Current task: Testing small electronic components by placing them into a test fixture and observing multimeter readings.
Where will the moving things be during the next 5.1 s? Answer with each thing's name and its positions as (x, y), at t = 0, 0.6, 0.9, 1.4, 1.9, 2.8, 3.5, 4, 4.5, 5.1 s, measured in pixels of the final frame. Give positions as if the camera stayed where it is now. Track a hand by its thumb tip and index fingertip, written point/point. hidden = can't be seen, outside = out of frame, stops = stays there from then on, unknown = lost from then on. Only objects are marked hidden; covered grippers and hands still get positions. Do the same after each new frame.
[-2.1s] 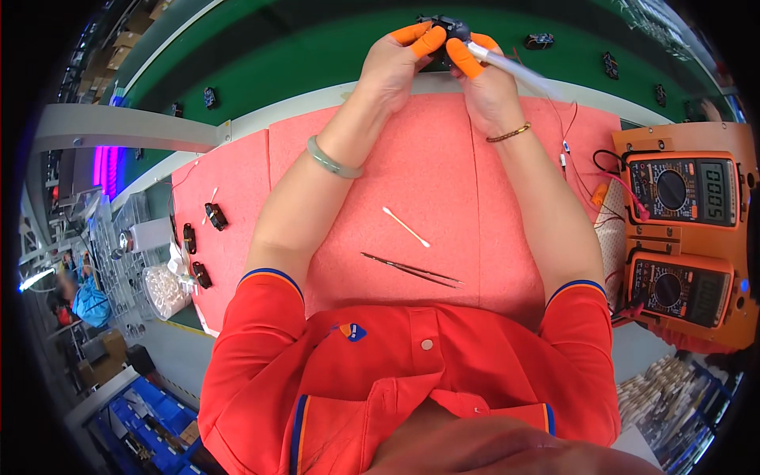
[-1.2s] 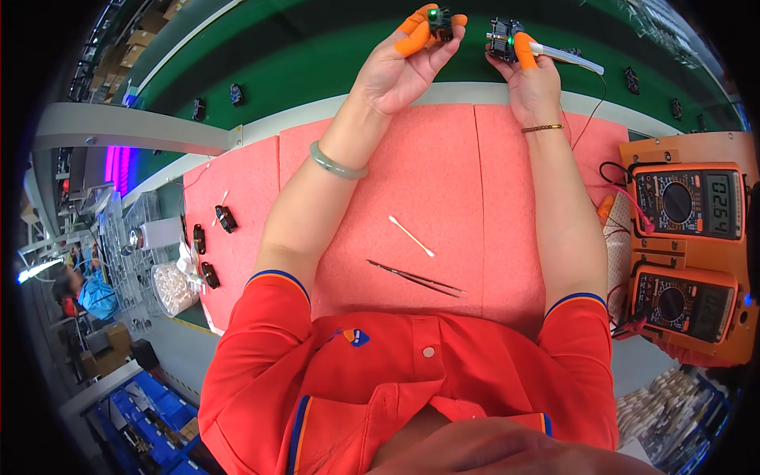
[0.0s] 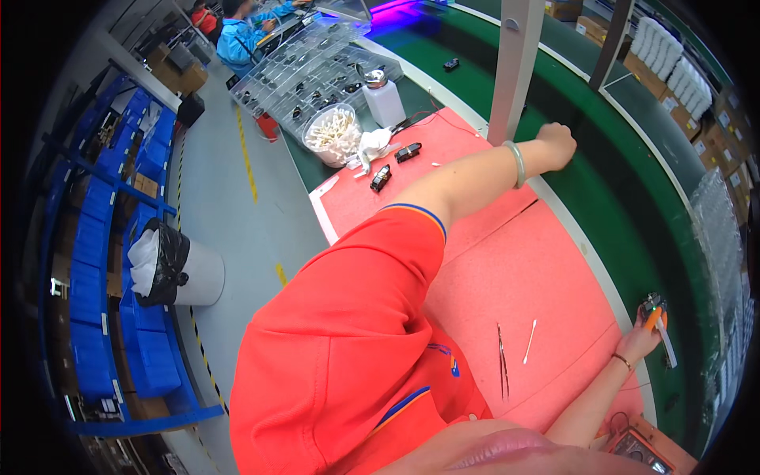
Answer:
dark test fixture with white handle: (653, 309) (644, 315) (643, 293) (635, 291) (638, 289) (645, 307) (640, 288) (644, 297) (641, 290) (640, 286)
small black electronic component: hidden (644, 286) (643, 291) (641, 293) (641, 289) (658, 280) hidden hidden hidden hidden
small black electronic component: (554, 127) (554, 127) (554, 127) (554, 127) (554, 127) (554, 127) (579, 162) (664, 337) (661, 346) (657, 314)
left hand: (561, 163)/(561, 157) (635, 292)/(634, 286) (631, 274)/(632, 269) (626, 270)/(630, 272) (628, 277)/(630, 269) (644, 259)/(654, 253) (554, 151)/(562, 136) (630, 278)/(636, 269) (628, 282)/(634, 278) (631, 283)/(635, 276)
right hand: (657, 315)/(662, 307) (640, 308)/(648, 303) (642, 292)/(645, 292) (642, 290)/(640, 290) (642, 293)/(642, 287) (652, 312)/(653, 306) (652, 296)/(651, 294) (647, 297)/(650, 298) (644, 291)/(646, 290) (642, 293)/(643, 288)

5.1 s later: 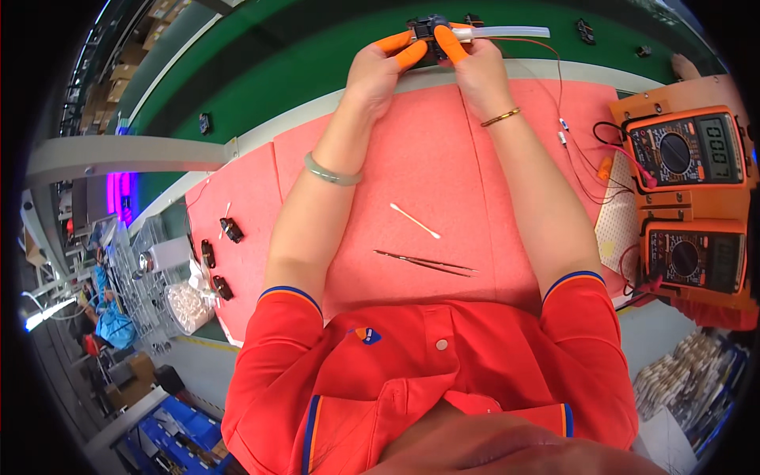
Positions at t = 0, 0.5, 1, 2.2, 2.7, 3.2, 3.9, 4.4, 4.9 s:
dark test fixture with white handle: (433, 33) (478, 25) (480, 24) (462, 27) (449, 30) (434, 36) (471, 25) (466, 21) (431, 39)
small black electronic component: (420, 43) (424, 25) (411, 32) hidden hidden hidden hidden hidden hidden
small black electronic component: (204, 122) (204, 122) (204, 122) (472, 37) (434, 36) (408, 47) (353, 19) (423, 25) (469, 44)
left hand: (422, 46)/(420, 34) (414, 35)/(419, 13) (412, 30)/(408, 20) (400, 40)/(400, 26) (408, 39)/(409, 32) (410, 39)/(410, 35) (384, 24)/(390, 10) (396, 27)/(390, 22) (401, 45)/(401, 31)
right hand: (441, 33)/(441, 28) (491, 21)/(489, 18) (488, 20)/(485, 15) (462, 20)/(461, 18) (452, 25)/(445, 24) (436, 37)/(433, 33) (483, 22)/(479, 15) (475, 19)/(476, 13) (424, 41)/(431, 30)

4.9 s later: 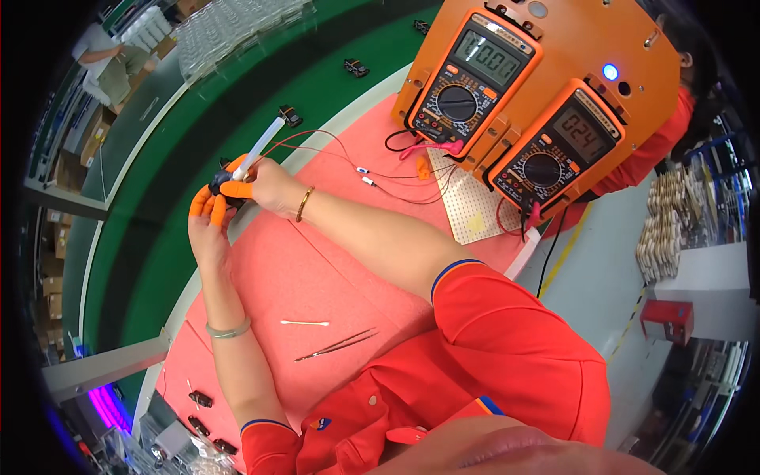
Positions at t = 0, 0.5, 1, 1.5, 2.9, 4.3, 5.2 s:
dark test fixture with white handle: (228, 185) (230, 197) (226, 186) (244, 150) (308, 257) stops
small black electronic component: (223, 198) (220, 205) (220, 201) (192, 220) hidden (210, 377) (215, 362)
cotton swab: (305, 323) (305, 323) (305, 323) (305, 323) (152, 446) (219, 303) (219, 295)
left hand: (219, 198)/(215, 185) (223, 206)/(215, 184) (225, 201)/(214, 181) (211, 193)/(205, 178) (222, 289)/(220, 270) (226, 314)/(229, 290) (225, 311)/(229, 290)
right hand: (226, 189)/(229, 175) (228, 186)/(227, 184) (229, 184)/(227, 184) (252, 146)/(252, 143) (145, 445)/(141, 440) (223, 292)/(219, 284) (225, 292)/(220, 287)

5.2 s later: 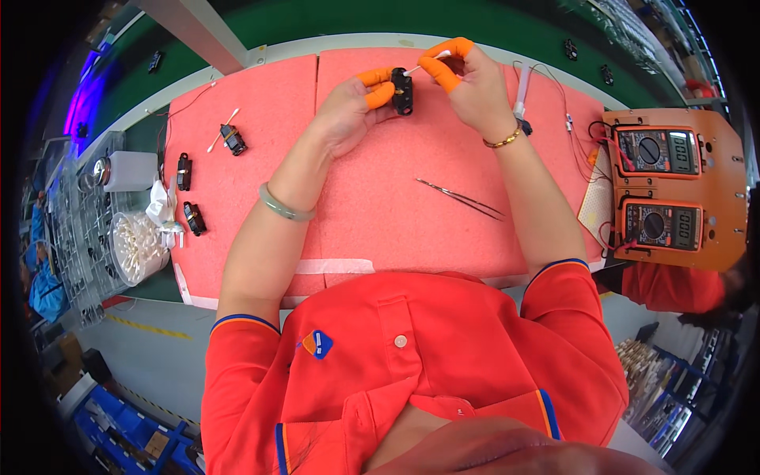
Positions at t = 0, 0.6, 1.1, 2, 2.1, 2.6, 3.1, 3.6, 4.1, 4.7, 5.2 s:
dark test fixture with white handle: (521, 123) (521, 123) (508, 118) (519, 34) (515, 31) (500, 37) (534, 74) (536, 149) stops
small black electronic component: (401, 91) (383, 89) (373, 85) (484, 35) (484, 33) (463, 37) (496, 63) (478, 47) (489, 56) (508, 80) (544, 114)
cotton swab: (426, 63) (433, 71) (434, 137) stops
left hand: (385, 83)/(399, 74) (374, 84)/(387, 73) (364, 81)/(374, 66) (481, 33)/(483, 26) (480, 32)/(482, 25) (462, 40)/(463, 29) (486, 61)/(490, 48) (473, 46)/(479, 36) (482, 54)/(487, 42) (513, 70)/(517, 59) (542, 112)/(556, 99)
right hand: (423, 68)/(423, 61) (424, 80)/(426, 74) (498, 102)/(513, 100) (516, 27)/(524, 29) (512, 26)/(521, 26) (487, 40)/(491, 41) (531, 72)/(527, 69) (587, 202)/(593, 195) (589, 212)/(593, 205) (592, 209)/(592, 200) (593, 188)/(599, 177)

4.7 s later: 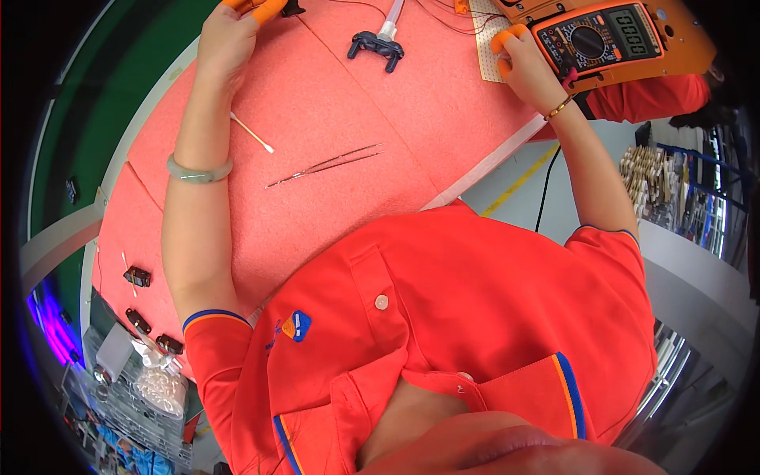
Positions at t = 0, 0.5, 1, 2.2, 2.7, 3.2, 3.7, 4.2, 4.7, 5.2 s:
dark test fixture with white handle: (376, 45) (376, 45) (376, 45) (376, 45) (376, 45) (376, 45) (376, 45) (376, 51) outside outside
small black electronic component: (289, 6) (344, 8) (361, 11) (325, 56) (140, 428) (167, 426) hidden hidden hidden hidden
small black electronic component: (70, 190) (70, 190) (70, 190) (70, 190) (70, 190) (70, 190) (70, 190) (70, 190) (169, 1) outside
left hand: outside (336, 9)/outside (356, 25)/outside (305, 63)/(314, 29) (149, 431)/(142, 435) (169, 423)/(164, 429) (144, 459)/(139, 459) (92, 122)/(93, 94) (179, 15)/(181, 14) outside/(229, 0)
right hand: (505, 58)/(498, 49) (484, 38)/(481, 22) (377, 1)/outside (366, 4)/outside (357, 1)/outside (362, 4)/outside outside (374, 36)/(387, 19) outside outside

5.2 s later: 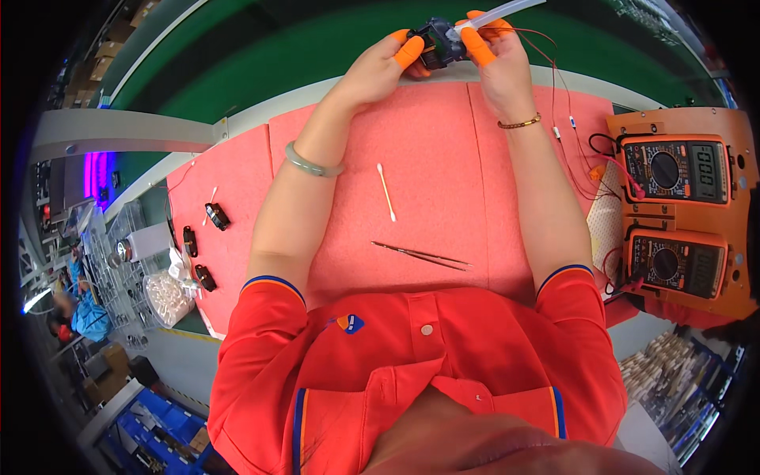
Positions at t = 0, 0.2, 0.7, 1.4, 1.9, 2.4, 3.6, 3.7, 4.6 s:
dark test fixture with white handle: (445, 39) (457, 37) (436, 36) (434, 40) (439, 47) (446, 41) (518, 220) stops
small black electronic component: (423, 50) (432, 54) (427, 48) (408, 48) (423, 52) (417, 41) (532, 179) (533, 192) (525, 212)
left hand: (421, 41)/(427, 50) (423, 42)/(434, 55) (418, 40)/(427, 47) (410, 42)/(411, 31) (420, 43)/(415, 35) (420, 42)/(417, 28) (523, 173)/(537, 141) (522, 190)/(537, 160) (522, 216)/(536, 190)
right hand: (469, 31)/(473, 16) (479, 31)/(480, 17) (456, 39)/(455, 25) (428, 48)/(428, 35) (439, 49)/(439, 40) (447, 38)/(448, 32) (592, 239)/(595, 231) stops

